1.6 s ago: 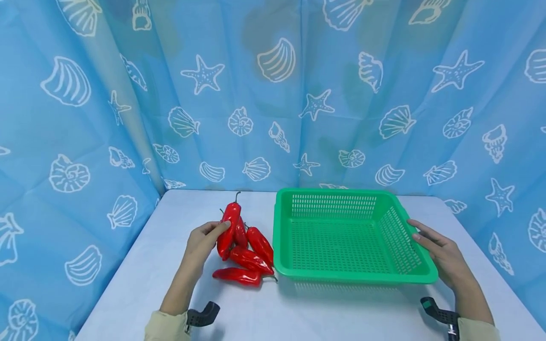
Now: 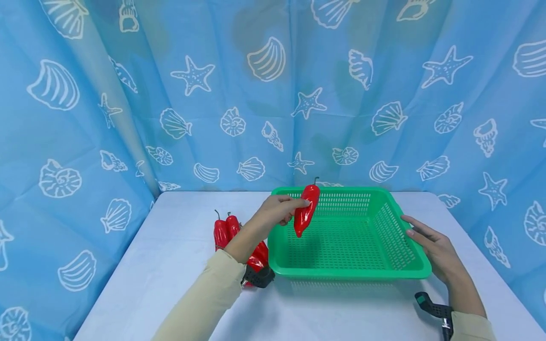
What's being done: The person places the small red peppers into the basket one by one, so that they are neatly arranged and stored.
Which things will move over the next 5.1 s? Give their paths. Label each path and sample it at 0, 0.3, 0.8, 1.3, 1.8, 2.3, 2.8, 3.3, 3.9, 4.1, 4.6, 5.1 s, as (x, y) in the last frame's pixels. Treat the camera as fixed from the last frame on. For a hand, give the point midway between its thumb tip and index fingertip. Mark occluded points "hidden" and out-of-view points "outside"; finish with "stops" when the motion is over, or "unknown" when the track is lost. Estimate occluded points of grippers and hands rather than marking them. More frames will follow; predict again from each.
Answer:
small red pepper: (306, 209) (323, 209) (346, 218) (363, 222) (368, 230) (365, 231) (367, 237) (365, 244) stops
left hand: (306, 206) (320, 208) (342, 215) (359, 219) (364, 224) (363, 227) (364, 233) (359, 234) (326, 207) (301, 203) (256, 224) (247, 260)

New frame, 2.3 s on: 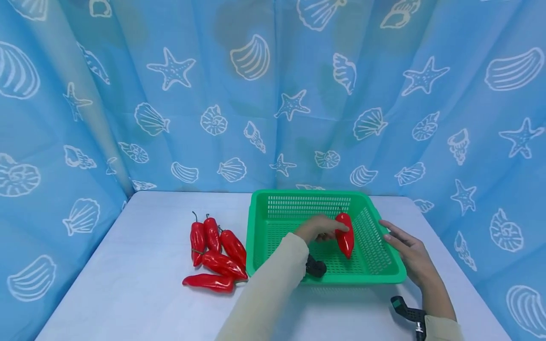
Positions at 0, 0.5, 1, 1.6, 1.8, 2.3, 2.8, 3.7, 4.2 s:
small red pepper: (345, 234) (347, 241) (345, 247) stops
left hand: (343, 230) (345, 236) (339, 237) (307, 210) (283, 206) (236, 227) (225, 264) (222, 285) (215, 294)

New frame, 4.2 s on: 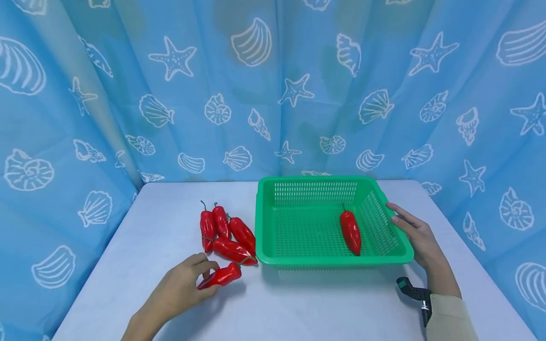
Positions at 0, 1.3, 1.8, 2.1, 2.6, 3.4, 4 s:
small red pepper: (222, 277) (273, 222) (298, 204) (308, 199) (324, 197) (328, 207) (334, 212)
left hand: (226, 279) (272, 213) (296, 196) (307, 192) (322, 195) (325, 205) (331, 210)

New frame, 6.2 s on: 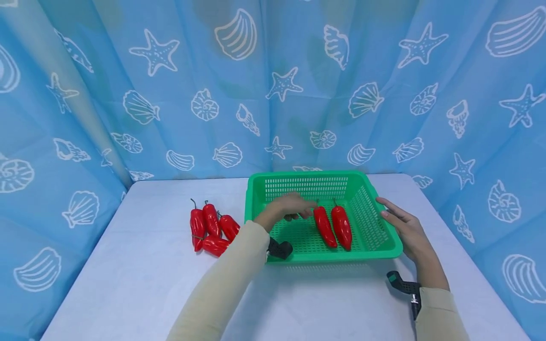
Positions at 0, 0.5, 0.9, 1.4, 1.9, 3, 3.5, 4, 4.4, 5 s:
small red pepper: (219, 247) (219, 247) (219, 247) (219, 247) (219, 247) (218, 244) (226, 246) (227, 258) stops
left hand: (315, 210) (280, 189) (251, 193) (221, 220) (214, 244) (216, 243) (216, 244) (221, 247) (228, 248) (229, 249)

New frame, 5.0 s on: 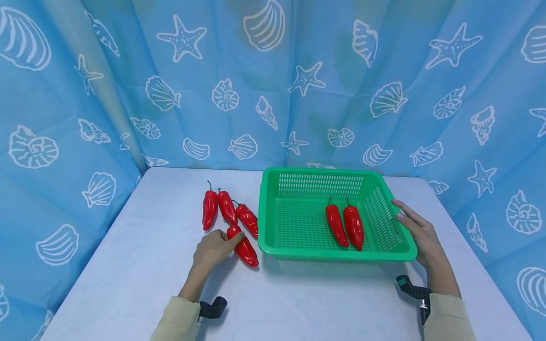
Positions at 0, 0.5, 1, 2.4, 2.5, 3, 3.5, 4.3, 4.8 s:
small red pepper: (243, 246) (231, 245) (232, 234) (275, 215) (278, 215) (299, 209) (303, 204) (313, 206) (316, 206)
left hand: (241, 241) (233, 238) (233, 227) (274, 204) (277, 202) (298, 198) (303, 194) (312, 197) (313, 198)

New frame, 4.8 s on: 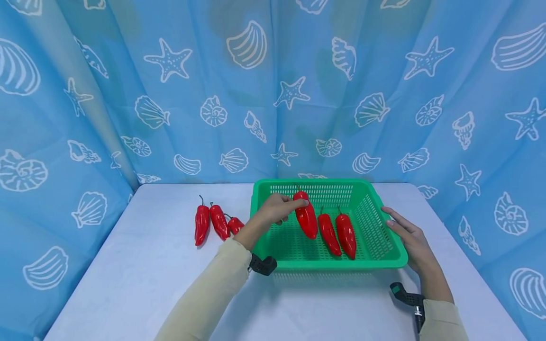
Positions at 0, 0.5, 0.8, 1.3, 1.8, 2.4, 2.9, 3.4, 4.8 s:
small red pepper: (305, 215) (309, 217) (310, 216) (311, 213) (309, 221) (312, 229) (314, 233) (316, 234) (318, 235)
left hand: (303, 207) (305, 208) (307, 207) (306, 204) (306, 212) (311, 218) (313, 220) (314, 221) (312, 217)

